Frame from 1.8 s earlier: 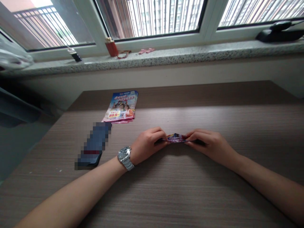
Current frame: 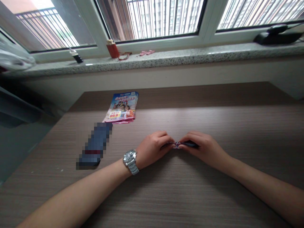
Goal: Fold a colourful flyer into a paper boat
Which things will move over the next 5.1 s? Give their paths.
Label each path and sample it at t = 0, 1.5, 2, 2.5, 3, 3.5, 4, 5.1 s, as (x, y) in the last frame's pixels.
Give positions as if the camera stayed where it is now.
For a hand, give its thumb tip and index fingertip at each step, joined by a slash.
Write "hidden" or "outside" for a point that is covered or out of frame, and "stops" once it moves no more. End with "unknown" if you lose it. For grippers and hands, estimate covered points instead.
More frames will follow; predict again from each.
folded paper boat: (177, 145) (178, 133) (176, 131) (176, 131) (177, 130) (178, 132) (177, 137) (178, 149)
left hand: (174, 146)/(172, 146) (175, 151)/(179, 134) (174, 150)/(177, 131) (174, 150)/(177, 132) (172, 150)/(177, 132) (174, 147)/(178, 134) (170, 141)/(175, 138) (178, 147)/(177, 149)
right hand: (181, 147)/(181, 146) (182, 146)/(176, 131) (180, 147)/(175, 129) (181, 148)/(175, 130) (185, 147)/(181, 127) (190, 140)/(185, 124) (187, 143)/(179, 138) (183, 148)/(182, 152)

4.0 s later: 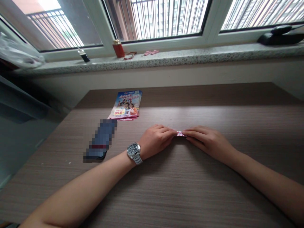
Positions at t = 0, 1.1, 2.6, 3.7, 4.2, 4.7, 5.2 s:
folded paper boat: (180, 134) (181, 145) (181, 140) (181, 137) (182, 135) (180, 135) (183, 132)
left hand: (173, 137)/(178, 135) (181, 142)/(179, 144) (176, 137)/(177, 139) (175, 134)/(175, 137) (177, 136)/(176, 133) (172, 134)/(174, 128) (181, 152)/(182, 132)
right hand: (190, 139)/(182, 135) (186, 143)/(184, 147) (190, 138)/(188, 143) (191, 135)/(188, 137) (193, 136)/(188, 135) (189, 134)/(185, 133) (188, 132)/(182, 127)

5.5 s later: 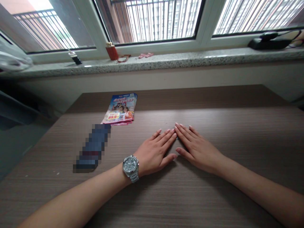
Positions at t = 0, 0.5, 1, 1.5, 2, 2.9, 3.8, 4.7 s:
left hand: (177, 157)/(178, 135) (174, 156)/(176, 136) (172, 155)/(177, 136) (172, 153)/(177, 136) (169, 145)/(173, 138) (169, 144)/(173, 138) (170, 145)/(173, 140) (174, 147)/(176, 135)
right hand: (177, 150)/(174, 129) (176, 150)/(173, 129) (184, 147)/(183, 127) (184, 146)/(183, 128) (183, 148)/(177, 131) (186, 144)/(179, 142) (185, 145)/(182, 144) (183, 143)/(179, 135)

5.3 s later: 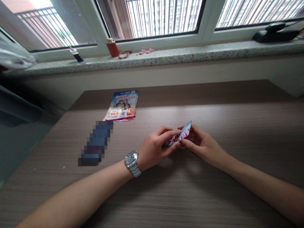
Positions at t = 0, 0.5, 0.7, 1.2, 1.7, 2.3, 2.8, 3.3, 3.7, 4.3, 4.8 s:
left hand: (178, 144)/(182, 133) (178, 145)/(182, 133) (179, 145)/(183, 135) (178, 144)/(182, 133) (176, 143)/(182, 133) (177, 145)/(180, 130) (177, 146)/(181, 130) (176, 147)/(181, 131) (175, 145)/(181, 131) (177, 146)/(180, 130) (174, 141)/(173, 130)
right hand: (183, 142)/(180, 131) (182, 142)/(180, 132) (183, 142)/(180, 131) (182, 141)/(180, 131) (183, 143)/(183, 136) (181, 141)/(181, 134) (183, 144)/(180, 135) (183, 144)/(180, 136) (183, 144)/(180, 135) (183, 142)/(180, 133) (185, 138)/(185, 127)

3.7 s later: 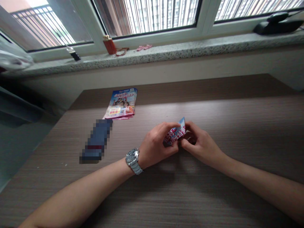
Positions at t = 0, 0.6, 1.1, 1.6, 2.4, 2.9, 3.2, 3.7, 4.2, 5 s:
folded paper boat: (175, 134) (175, 132) (179, 128) (179, 126) (176, 126) (175, 127) (175, 125) (195, 105) (219, 93) (222, 95)
left hand: (174, 142)/(179, 128) (176, 142)/(178, 127) (173, 137)/(172, 127) (167, 134)/(169, 129) (165, 131)/(167, 129) (165, 131)/(166, 131) (165, 131)/(167, 123) (167, 135)/(170, 123) stops
right hand: (182, 141)/(178, 132) (182, 139)/(179, 129) (184, 134)/(183, 124) (188, 130)/(189, 115) (190, 129)/(189, 125) (188, 130)/(186, 127) (191, 127)/(189, 126) (207, 108)/(209, 106) (229, 97)/(231, 96) (209, 108)/(209, 109)

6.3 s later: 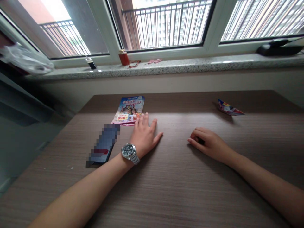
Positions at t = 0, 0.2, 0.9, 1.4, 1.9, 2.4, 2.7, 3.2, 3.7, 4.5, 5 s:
flat colourful flyer: (129, 110) (129, 110) (145, 114) (165, 118) (176, 124) (178, 130) (178, 136) stops
left hand: (163, 133)/(157, 120) (160, 131)/(153, 118) (168, 139)/(165, 127) (180, 156)/(182, 139) (186, 167)/(189, 149) (183, 161)/(189, 152) (171, 143)/(175, 132) (173, 145)/(173, 129) (173, 145)/(173, 130) (172, 143)/(173, 129) (172, 141)/(173, 129)
right hand: (190, 140)/(194, 144) (190, 141)/(194, 144) (190, 140)/(194, 144) (191, 140)/(194, 143) (192, 136)/(185, 127) (191, 140)/(183, 132) (192, 145)/(181, 137) (192, 147)/(182, 138) (190, 152)/(182, 140) (191, 163)/(180, 143) (191, 157)/(181, 143)

